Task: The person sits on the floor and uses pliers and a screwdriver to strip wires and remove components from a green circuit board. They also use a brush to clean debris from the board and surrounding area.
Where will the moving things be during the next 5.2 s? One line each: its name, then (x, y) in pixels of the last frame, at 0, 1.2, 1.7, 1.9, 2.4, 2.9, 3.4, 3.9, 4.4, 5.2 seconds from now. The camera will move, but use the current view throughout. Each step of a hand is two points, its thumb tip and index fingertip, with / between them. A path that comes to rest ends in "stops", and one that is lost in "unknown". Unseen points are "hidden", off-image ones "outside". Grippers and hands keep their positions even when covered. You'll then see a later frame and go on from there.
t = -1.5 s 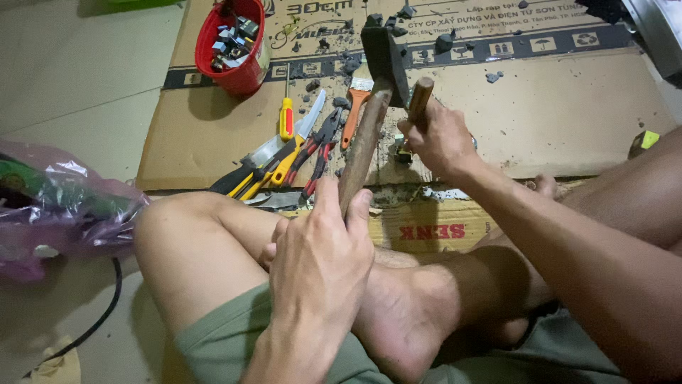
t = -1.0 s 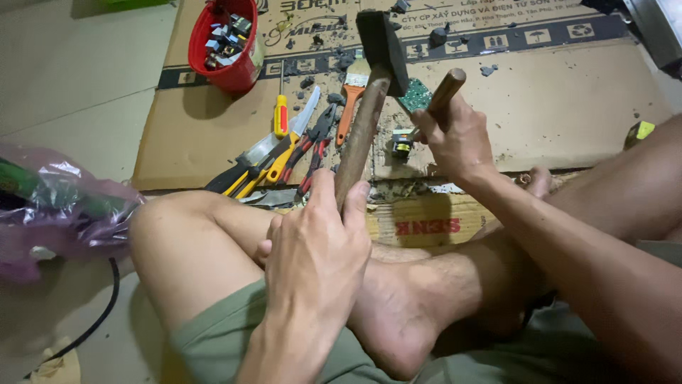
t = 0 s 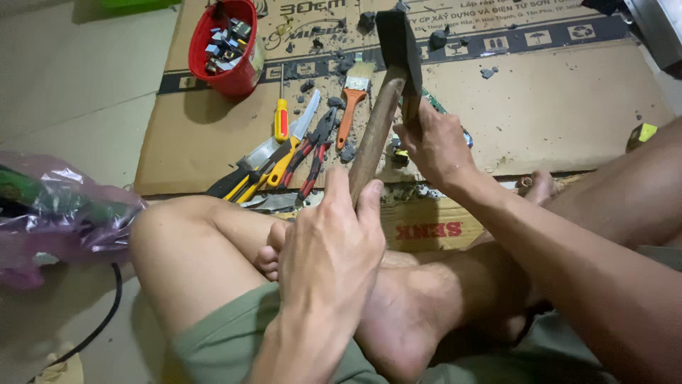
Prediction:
wooden-handled hammer: (378, 119) (309, 98) (326, 115) (328, 119) (320, 125) stops
wooden-handled screwdriver: (410, 112) (397, 138) (414, 137) (417, 133) (409, 143) (407, 151) (409, 145) (407, 145) (410, 142) (420, 136)
small yellow-taped transformer: (400, 153) (400, 153) (398, 147) (397, 144) (387, 155) (388, 160) (382, 164) stops
left hand: (375, 185)/(350, 194) (302, 132)/(284, 145) (325, 126)/(318, 117) (332, 125)/(330, 121) (388, 167)/(381, 150) (382, 163)/(382, 158) (377, 167)/(375, 168) (381, 169)/(377, 169) (379, 164)/(380, 168) (375, 161)/(386, 170)
right hand: (403, 123)/(412, 122) (399, 155)/(393, 158) (389, 154)/(396, 156) (397, 157)/(406, 154) (379, 155)/(388, 159) (390, 154)/(392, 164) (381, 161)/(389, 169) (386, 165)/(387, 164) (388, 153)/(395, 162) (419, 151)/(423, 140)

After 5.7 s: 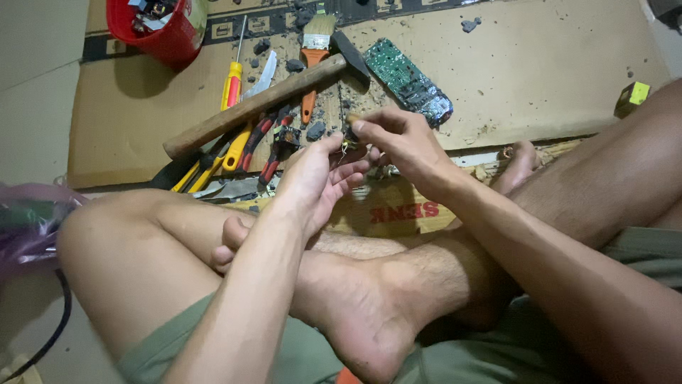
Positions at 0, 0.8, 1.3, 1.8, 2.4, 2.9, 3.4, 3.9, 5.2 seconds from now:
small yellow-taped transformer: (348, 141) (349, 138) (347, 137) (352, 133) (355, 131) (363, 131) (365, 140) (380, 136) (388, 115)
left hand: (343, 136)/(356, 142) (341, 139)/(355, 144) (339, 135)/(351, 141) (342, 134)/(347, 142) (343, 134)/(361, 149) (354, 136)/(362, 150) (354, 140)/(358, 133) (349, 149)/(355, 154) (261, 170)/(251, 155)
right hand: (349, 128)/(353, 126) (366, 121)/(355, 127) (358, 132)/(351, 134) (362, 126)/(354, 124) (358, 121)/(350, 138) (364, 117)/(362, 146) (360, 114)/(359, 155) (369, 123)/(373, 133) (392, 96)/(387, 120)

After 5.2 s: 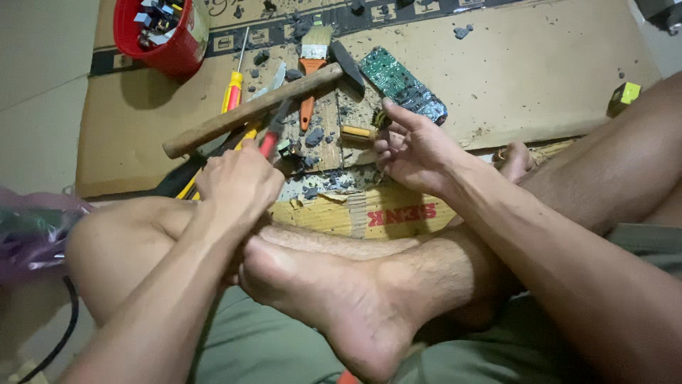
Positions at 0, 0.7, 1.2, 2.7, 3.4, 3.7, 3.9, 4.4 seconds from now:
red and black pliers: (270, 142) (336, 155) (338, 160) (328, 191) stops
small yellow-taped transformer: (380, 118) (382, 116) (379, 121) (339, 148) (346, 154) (341, 152) (341, 154) (340, 146)
left hand: (259, 175)/(250, 161) (320, 197)/(315, 151) (324, 201)/(314, 157) (334, 148)/(334, 139) (343, 151)/(340, 143) (338, 145)/(333, 142) (342, 150)/(336, 148) (334, 140)/(331, 145)
right hand: (383, 100)/(381, 124) (388, 90)/(389, 120) (379, 97)/(380, 124) (364, 124)/(359, 126) (351, 145)/(357, 161) (344, 144)/(354, 154) (349, 149)/(350, 158) (348, 150)/(351, 141)

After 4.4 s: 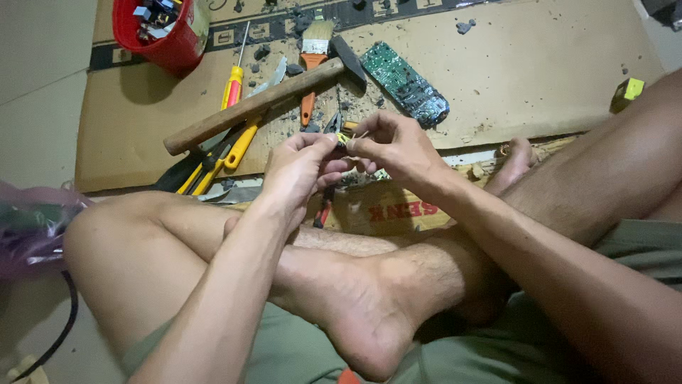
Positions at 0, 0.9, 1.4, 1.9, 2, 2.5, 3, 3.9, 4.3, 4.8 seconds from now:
red and black pliers: (328, 189) (328, 189) (328, 189) (328, 189) (328, 159) (324, 155) (332, 147) (341, 154) (331, 149) (352, 145)
small yellow-taped transformer: (341, 142) (334, 151) (339, 138) (355, 125) (369, 111) (375, 112) (382, 101) (365, 98) (366, 86) (378, 89)
left hand: (335, 136)/(332, 141) (324, 146)/(321, 142) (336, 138)/(342, 141) (316, 145)/(310, 145) (331, 169)/(300, 155) (337, 189)/(304, 162) (332, 186)/(328, 157) (338, 200)/(322, 160) (330, 192)/(319, 162) (351, 186)/(345, 170)
right hand: (350, 146)/(353, 137) (341, 148)/(342, 156) (367, 132)/(357, 133) (366, 132)/(359, 128) (381, 115)/(371, 115) (384, 119)/(370, 120) (392, 102)/(388, 105) (394, 123)/(389, 119) (356, 101)/(373, 92) (387, 101)/(384, 83)

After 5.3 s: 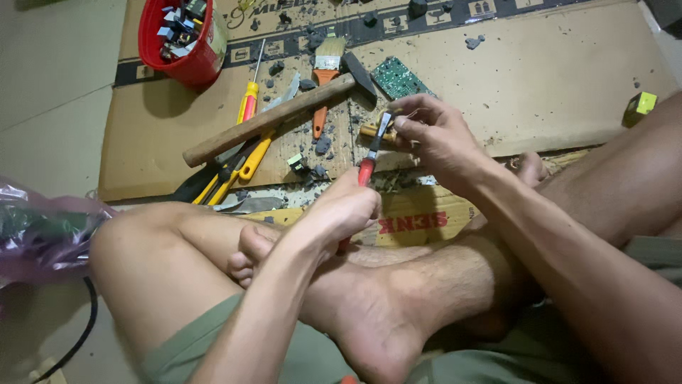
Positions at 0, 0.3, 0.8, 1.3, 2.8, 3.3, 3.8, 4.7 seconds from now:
red and black pliers: (367, 167) (367, 171) (348, 153) (381, 139) (359, 157) (300, 202) stops
small yellow-taped transformer: (389, 115) (390, 118) (341, 99) (373, 85) (411, 141) (404, 123) (388, 140) (369, 150)
left hand: (379, 221)/(377, 198) (368, 203)/(364, 189) (383, 174)/(371, 168) (397, 160)/(371, 154) (338, 177)/(344, 134) (372, 156)/(360, 144) (385, 149)/(388, 139) (365, 157)/(369, 156)
right hand: (394, 126)/(392, 106) (396, 133)/(385, 117) (367, 192)/(336, 161) (371, 217)/(364, 223) (419, 134)/(407, 133) (417, 115)/(419, 118) (394, 134)/(389, 137) (407, 137)/(406, 139)

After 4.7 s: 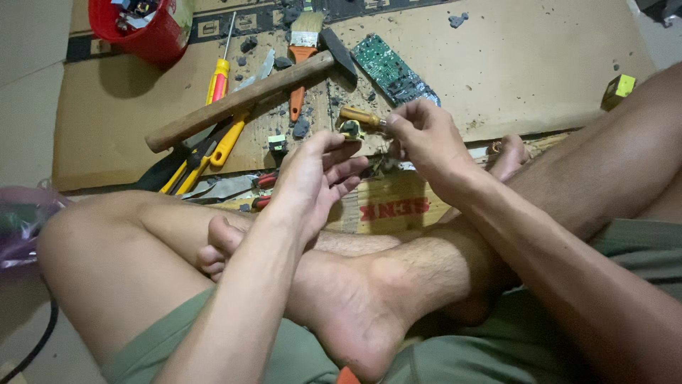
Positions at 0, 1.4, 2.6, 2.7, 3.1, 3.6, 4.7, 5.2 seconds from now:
small yellow-taped transformer: (350, 131) (361, 136) (354, 141) (356, 141) (361, 134) (360, 135) (353, 146) (345, 153)
left hand: (345, 139)/(350, 138) (353, 138)/(367, 143) (347, 148)/(353, 150) (351, 146)/(358, 149) (364, 142)/(361, 143) (363, 137)/(353, 138) (356, 156)/(354, 138) (351, 156)/(345, 147)
right hand: (389, 117)/(389, 120) (366, 134)/(371, 132) (363, 137)/(356, 130) (366, 138)/(362, 131) (374, 127)/(364, 117) (376, 127)/(366, 118) (371, 130)/(366, 143) (369, 130)/(364, 140)

